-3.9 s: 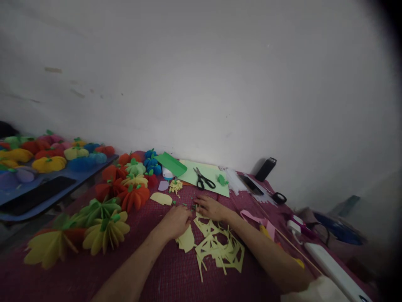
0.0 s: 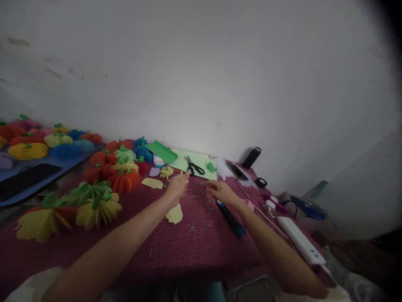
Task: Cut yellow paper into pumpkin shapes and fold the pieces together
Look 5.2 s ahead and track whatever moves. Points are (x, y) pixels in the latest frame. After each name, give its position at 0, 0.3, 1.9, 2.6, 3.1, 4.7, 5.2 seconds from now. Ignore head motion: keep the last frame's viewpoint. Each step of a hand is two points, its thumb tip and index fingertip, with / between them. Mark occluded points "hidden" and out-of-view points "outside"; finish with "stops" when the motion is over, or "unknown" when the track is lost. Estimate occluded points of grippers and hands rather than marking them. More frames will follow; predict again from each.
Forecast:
yellow paper offcut strips: (182, 177) (177, 185) (170, 179) (167, 178) (167, 177) (185, 182) (181, 187)
left hand: (191, 173)/(187, 181) (183, 178)/(180, 187) (174, 170)/(173, 175) (170, 167)/(170, 172) (169, 167)/(169, 172) (189, 172)/(189, 172) (186, 174)/(185, 173)
right hand: (208, 188)/(203, 185) (211, 198)/(206, 197) unknown

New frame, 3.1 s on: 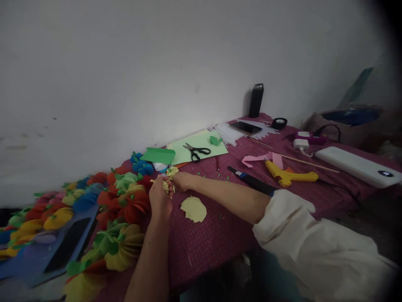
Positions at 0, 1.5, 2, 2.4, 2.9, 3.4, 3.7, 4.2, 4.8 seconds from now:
yellow paper offcut strips: (168, 186) (191, 178) (190, 183) (186, 182) (187, 178) (186, 178) (189, 177) stops
left hand: (163, 176)/(167, 179) (190, 165)/(190, 164) (188, 169)/(188, 168) (183, 168)/(184, 175) (186, 166)/(188, 173) (184, 167)/(187, 174) (187, 167)/(189, 175) (187, 168)/(191, 174) (189, 170)/(191, 176)
right hand: (179, 191)/(178, 189) (196, 170)/(193, 169) (201, 169)/(198, 169) (203, 175)/(203, 171) (196, 176)/(195, 173) (212, 179)/(212, 181) (211, 182)/(207, 180) (214, 180)/(213, 182) (221, 174)/(220, 177)

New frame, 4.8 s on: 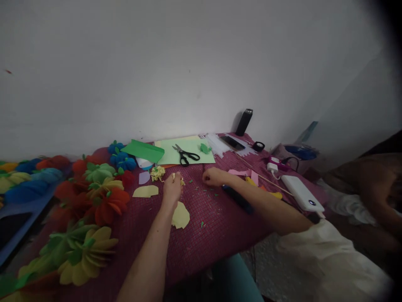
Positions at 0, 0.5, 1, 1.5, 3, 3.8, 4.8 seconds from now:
yellow paper offcut strips: (182, 181) (185, 184) (189, 184) (190, 186) (175, 183) hidden hidden
left hand: (180, 173)/(181, 179) (186, 174)/(185, 181) (191, 175)/(189, 182) (193, 175)/(190, 183) (173, 168)/(174, 179) (184, 174)/(184, 182) unknown
right hand: (208, 182)/(205, 184) (216, 192)/(212, 193) (219, 197)/(215, 198) (221, 189)/(212, 186) (195, 180)/(190, 178) (190, 193)/(186, 192) (221, 193)/(220, 191)

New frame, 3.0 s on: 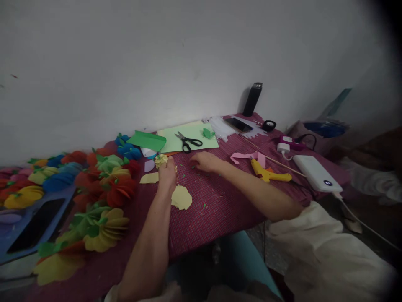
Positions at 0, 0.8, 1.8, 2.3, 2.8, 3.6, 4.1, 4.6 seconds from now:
yellow paper offcut strips: (175, 169) hidden hidden hidden (180, 172) (173, 172) (169, 171) (166, 172)
left hand: (171, 155)/(173, 165) (183, 160)/(184, 168) unknown
right hand: (196, 166)/(192, 164) (189, 178)/(186, 177) (223, 176)/(222, 175) (213, 199)/(210, 200) (209, 212)/(209, 211) (195, 183)/(192, 180) (186, 163)/(185, 162) (183, 170)/(182, 170)

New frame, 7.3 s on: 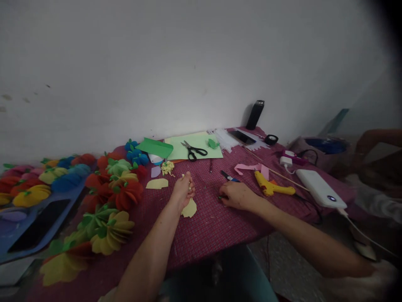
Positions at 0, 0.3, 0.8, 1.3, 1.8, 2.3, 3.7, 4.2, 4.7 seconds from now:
yellow paper offcut strips: (190, 186) (192, 188) (191, 187) (191, 186) (191, 185) (188, 188) hidden hidden (205, 172)
small crumpled wad of yellow paper scraps: (167, 168) (167, 168) (167, 168) (167, 168) (167, 168) (167, 168) (174, 166) (175, 166) (205, 172)
left hand: (191, 171)/(191, 180) (194, 171)/(194, 183) (192, 174)/(192, 180) (191, 171)/(189, 181) (192, 175)/(193, 181) (186, 169)/(192, 175) (178, 165)/(174, 163) (173, 153)/(174, 157) (202, 168)/(207, 168)
right hand: (224, 198)/(224, 197) (222, 195)/(223, 197) (191, 188)/(188, 188) (190, 201)/(187, 168) (194, 200)/(187, 181) (191, 194)/(185, 188) (199, 173)/(195, 175) (202, 168)/(198, 170) (198, 173)/(193, 164)

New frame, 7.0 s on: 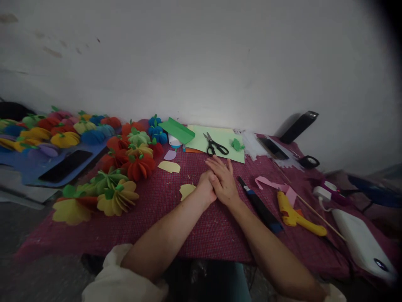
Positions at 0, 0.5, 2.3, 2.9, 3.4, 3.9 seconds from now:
yellow paper offcut strips: hidden (228, 180) hidden (186, 154) stops
small crumpled wad of yellow paper scraps: hidden (228, 180) hidden (186, 154) stops
left hand: (216, 162)/(220, 164) (213, 160)/(228, 162) (193, 146)/(187, 143) (178, 145)/(179, 143) unknown
right hand: (211, 174)/(206, 162) (234, 160)/(230, 171) (222, 163)/(216, 162) (210, 172)/(208, 173) (208, 177)/(206, 177) (208, 179)/(205, 179)

